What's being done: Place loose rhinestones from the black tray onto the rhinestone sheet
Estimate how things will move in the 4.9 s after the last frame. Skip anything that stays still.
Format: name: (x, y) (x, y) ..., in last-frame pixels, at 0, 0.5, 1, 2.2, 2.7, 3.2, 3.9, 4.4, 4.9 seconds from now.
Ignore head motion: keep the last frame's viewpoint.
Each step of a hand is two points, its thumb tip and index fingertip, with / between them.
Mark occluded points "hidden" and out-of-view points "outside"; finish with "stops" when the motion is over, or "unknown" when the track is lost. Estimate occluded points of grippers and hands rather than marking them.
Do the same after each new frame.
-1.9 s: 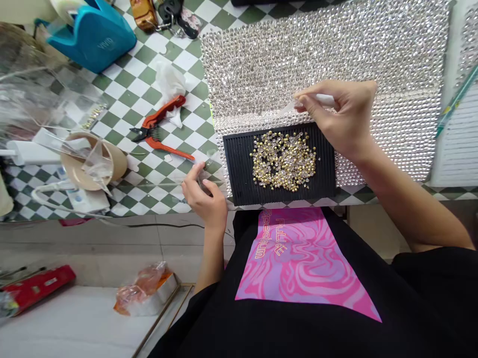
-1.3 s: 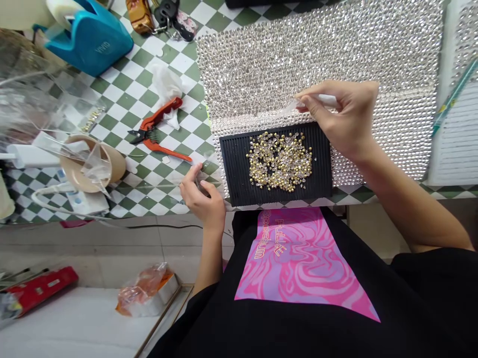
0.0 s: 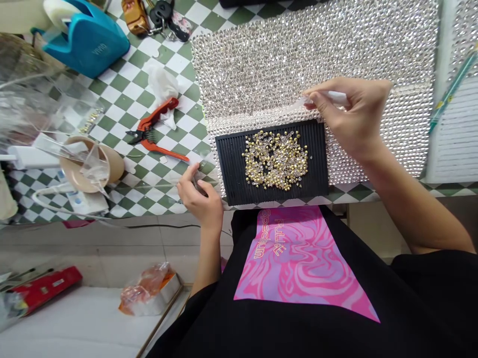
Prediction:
small translucent plastic glue cone: (319, 97) (324, 97) (330, 97) (343, 96) (348, 96) (356, 95) (381, 88) (379, 86) (371, 89)
right hand: (313, 95)/(301, 94) (320, 93)/(305, 95) (325, 93)/(311, 95) (335, 92)/(323, 97) (338, 91)/(328, 97) (344, 94)/(336, 95) (370, 80)/(358, 77) (363, 85)/(350, 83) (341, 98)/(347, 77)

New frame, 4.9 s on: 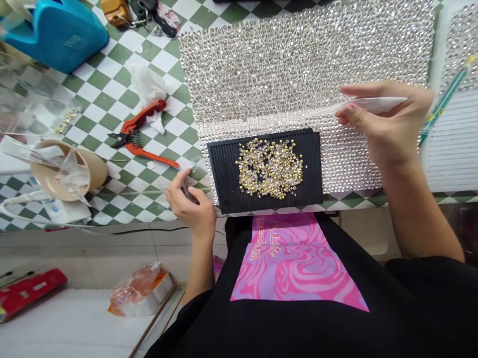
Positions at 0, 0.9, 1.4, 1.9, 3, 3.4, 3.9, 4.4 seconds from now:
small translucent plastic glue cone: (367, 104) (356, 110) (355, 109) (361, 109) (376, 107) (383, 106) (393, 106) (402, 106)
right hand: (338, 112)/(344, 90) (327, 114)/(331, 109) (327, 111)/(330, 108) (334, 109)/(335, 106) (347, 104)/(349, 103) (353, 103)/(356, 102) (363, 101)/(363, 100) (371, 101)/(371, 100)

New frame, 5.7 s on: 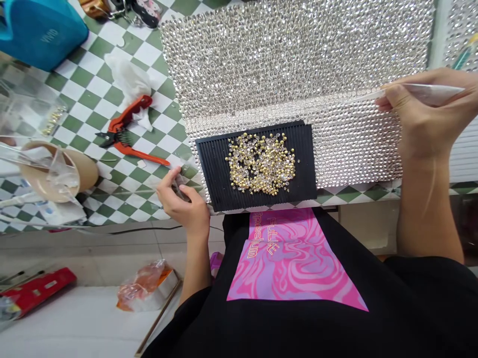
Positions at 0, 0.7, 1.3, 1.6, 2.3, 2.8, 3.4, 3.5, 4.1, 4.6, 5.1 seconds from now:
small translucent plastic glue cone: (420, 92) (433, 93) (455, 94) outside (399, 145) (365, 152) (363, 169) (361, 167) (369, 161) (414, 155) (416, 101)
left hand: (182, 188)/(177, 169) (183, 187)/(177, 169) (183, 187)/(178, 168) (175, 192)/(172, 172) (365, 190)/(348, 190) (372, 187)/(341, 209) (360, 214)/(344, 184) (352, 213)/(358, 199) (354, 205)/(346, 178) (397, 189)/(379, 179) (381, 221)/(391, 215)
right hand: (384, 91)/(387, 88) (393, 87)/(411, 93) (409, 92)/(431, 96) (447, 101)/(456, 95) (424, 170)/(430, 115) (364, 193)/(408, 169) (356, 197)/(370, 205) (355, 196)/(366, 204) (357, 195)/(364, 194) (384, 188)/(379, 169) (420, 118)/(415, 104)

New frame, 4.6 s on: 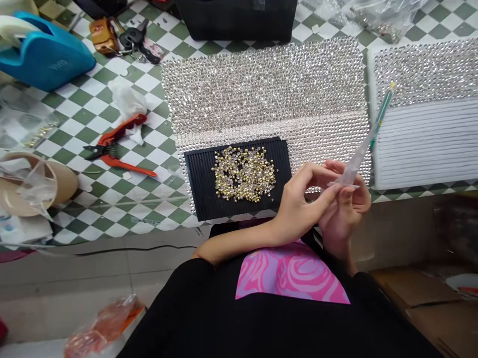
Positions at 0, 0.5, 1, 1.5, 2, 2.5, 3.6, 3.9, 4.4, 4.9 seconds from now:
small translucent plastic glue cone: (356, 161) (357, 124) (333, 126) (333, 127) (335, 126) (340, 126) (353, 126) (357, 125) (364, 125) (370, 125)
left hand: (348, 188)/(337, 181) (351, 222)/(360, 217) (344, 216)/(346, 217) (343, 216)/(342, 219) stops
right hand: (342, 189)/(336, 173) (360, 135)/(357, 126) (335, 129)/(333, 122) (335, 126)/(333, 134) (337, 125)/(335, 132) (343, 124)/(340, 131) (357, 124)/(353, 127) (361, 122)/(356, 128) (367, 122)/(361, 127) (372, 121)/(367, 130)

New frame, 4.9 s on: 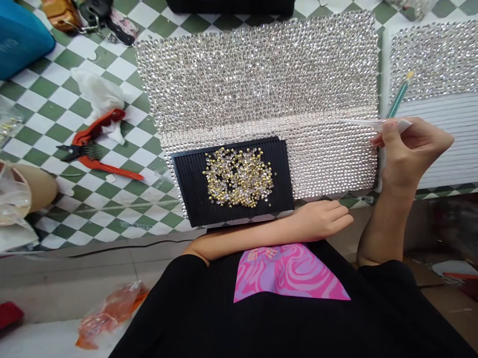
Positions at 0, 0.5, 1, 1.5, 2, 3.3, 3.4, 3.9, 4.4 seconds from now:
small translucent plastic glue cone: (381, 124) (388, 125) (396, 124) (407, 125) (415, 125) (439, 103) (389, 95) (180, 123) (178, 128)
right hand: (384, 121)/(376, 130) (391, 121)/(383, 127) (400, 120)/(390, 132) (414, 122)/(406, 137) (420, 124)/(404, 133) (464, 103)/(427, 112) (418, 94)/(390, 110) (163, 132)/(198, 136) (169, 133)/(196, 142)

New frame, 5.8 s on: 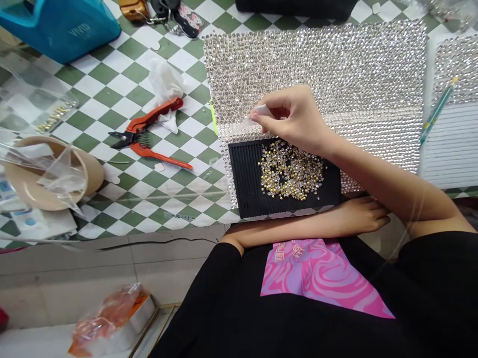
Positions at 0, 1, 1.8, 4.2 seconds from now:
small translucent plastic glue cone: (253, 116) (264, 117) (278, 113) hidden
right hand: (244, 117)/(272, 127) (256, 116)/(278, 128) (266, 116)/(293, 128) unknown

